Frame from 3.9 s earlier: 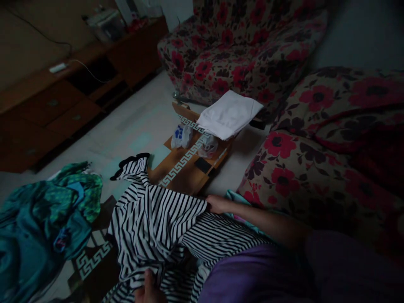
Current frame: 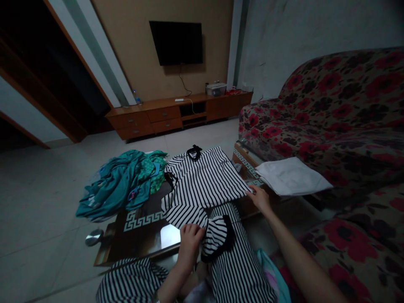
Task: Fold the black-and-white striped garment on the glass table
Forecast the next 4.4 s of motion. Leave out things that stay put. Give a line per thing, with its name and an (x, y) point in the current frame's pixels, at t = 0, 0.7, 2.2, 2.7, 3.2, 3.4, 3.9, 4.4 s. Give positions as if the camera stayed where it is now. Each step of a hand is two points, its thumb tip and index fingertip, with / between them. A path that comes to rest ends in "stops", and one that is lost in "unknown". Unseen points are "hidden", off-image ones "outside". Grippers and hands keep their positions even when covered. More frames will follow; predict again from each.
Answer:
black-and-white striped shirt: (203, 187) (212, 199) (227, 187) (227, 192) (226, 197) (222, 192) (211, 195) (215, 190)
left hand: (200, 239)/(208, 233) (176, 225)/(179, 213) (231, 151)/(232, 151) (233, 154)/(235, 154) (235, 157)/(235, 153) (211, 153)/(214, 151) (201, 147)/(200, 147) unknown
right hand: (249, 192)/(249, 188) (270, 214)/(268, 209) (270, 213)/(268, 217) (272, 214)/(270, 220) (277, 217)/(275, 216) (266, 197)/(262, 197) (233, 178)/(230, 180) (233, 176)/(230, 179)

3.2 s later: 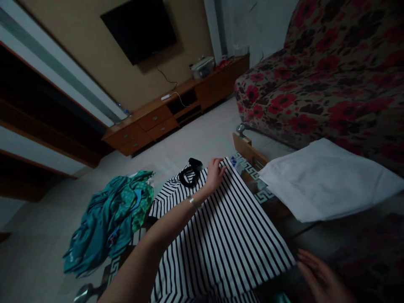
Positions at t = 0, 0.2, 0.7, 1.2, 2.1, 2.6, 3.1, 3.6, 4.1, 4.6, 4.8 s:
black-and-white striped shirt: (218, 236) (208, 234) (200, 230) (199, 229) (204, 229) (199, 220) (198, 221) (201, 216) (204, 217) (209, 222) (206, 223)
left hand: (224, 167)/(224, 161) (190, 170)/(194, 166) (184, 158)/(183, 157) unknown
right hand: (301, 266)/(299, 255) (275, 239)/(272, 232) (223, 203)/(221, 205) (224, 202)/(221, 204) (197, 170)/(190, 170) (183, 163)/(180, 163) (178, 166)/(172, 166) (188, 159)/(183, 160) (181, 153)/(180, 154) (196, 164)/(189, 157) (190, 164)/(184, 161)

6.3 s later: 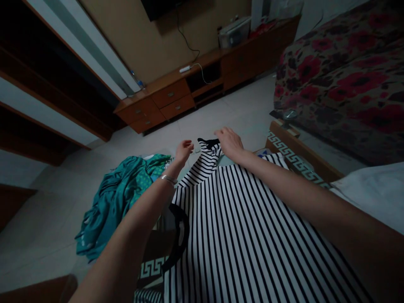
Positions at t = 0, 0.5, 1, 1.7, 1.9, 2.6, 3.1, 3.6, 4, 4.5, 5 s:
black-and-white striped shirt: (246, 231) (235, 234) (242, 241) (235, 261) (234, 259) outside (224, 301) (232, 276) (234, 278) (236, 282) outside
left hand: (194, 147)/(194, 143) (188, 199)/(187, 186) (183, 201)/(181, 188) outside/(173, 290) outside/(169, 292) outside outside outside outside outside outside
right hand: (222, 139)/(217, 139) (207, 155)/(205, 151) (248, 163)/(245, 151) unknown

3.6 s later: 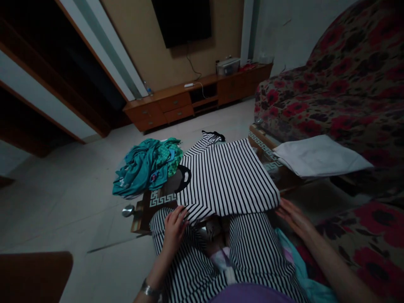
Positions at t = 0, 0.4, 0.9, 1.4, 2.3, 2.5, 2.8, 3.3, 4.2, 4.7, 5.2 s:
black-and-white striped shirt: (221, 181) (222, 181) (223, 181) (231, 195) (222, 170) (221, 171) (220, 172) (220, 173) (220, 173) (221, 178) (219, 179)
left hand: (183, 221)/(187, 210) (180, 215)/(188, 210) (185, 213)/(189, 211) (189, 236)/(195, 235) (188, 171)/(190, 168) (188, 176)/(188, 170) (186, 178)/(186, 171) (185, 172)/(185, 171) (184, 173)/(185, 173) (189, 181)/(189, 181) (183, 188)/(183, 183)
right hand: (280, 202)/(278, 200) (283, 206)/(282, 198) (290, 209)/(282, 202) (313, 223)/(302, 220) (256, 150)/(254, 153) (253, 149)/(251, 149) (250, 150)/(251, 151) (245, 147)/(247, 151) (250, 149)/(256, 151) (230, 172)/(227, 169) (210, 183)/(209, 185)

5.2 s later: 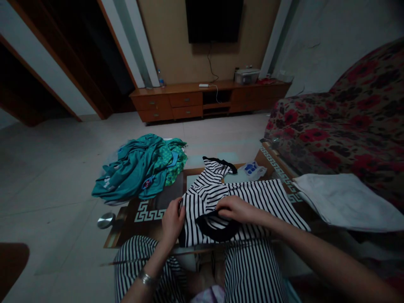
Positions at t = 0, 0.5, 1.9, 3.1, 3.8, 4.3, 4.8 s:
black-and-white striped shirt: (230, 206) (224, 210) (220, 213) (216, 204) (216, 203) (213, 199) (216, 201)
left hand: (182, 207)/(183, 200) (180, 206)/(180, 200) (178, 208)/(178, 202) (174, 205)/(173, 198) (176, 203)/(173, 196) (173, 204)/(170, 198) (170, 201)/(166, 198)
right hand: (220, 212)/(217, 214) (219, 149)/(219, 151) (205, 165)/(202, 160) (221, 162)/(221, 158) (216, 153)/(217, 149) (203, 151)/(206, 149) (199, 168)/(199, 161)

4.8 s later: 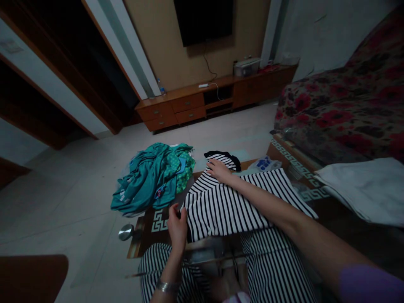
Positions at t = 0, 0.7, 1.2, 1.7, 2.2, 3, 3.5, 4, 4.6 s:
black-and-white striped shirt: (230, 205) (240, 206) (231, 208) (234, 209) (243, 209) (244, 209) (244, 208) (244, 206) (241, 212)
left hand: (184, 208)/(179, 205) (208, 205)/(208, 193) (222, 209)/(221, 194) (223, 210)/(221, 194) (210, 208)/(212, 207) (224, 218)/(223, 203) (231, 200)/(225, 189) (235, 207)/(231, 196) (242, 206)/(238, 194)
right hand: (209, 171)/(208, 165) (272, 189)/(269, 183) (213, 156)/(216, 151) (211, 154)/(212, 150) (244, 250)/(236, 244) (262, 209)/(244, 199) (233, 186)/(225, 180) (228, 180)/(224, 178) (284, 181)/(286, 174)

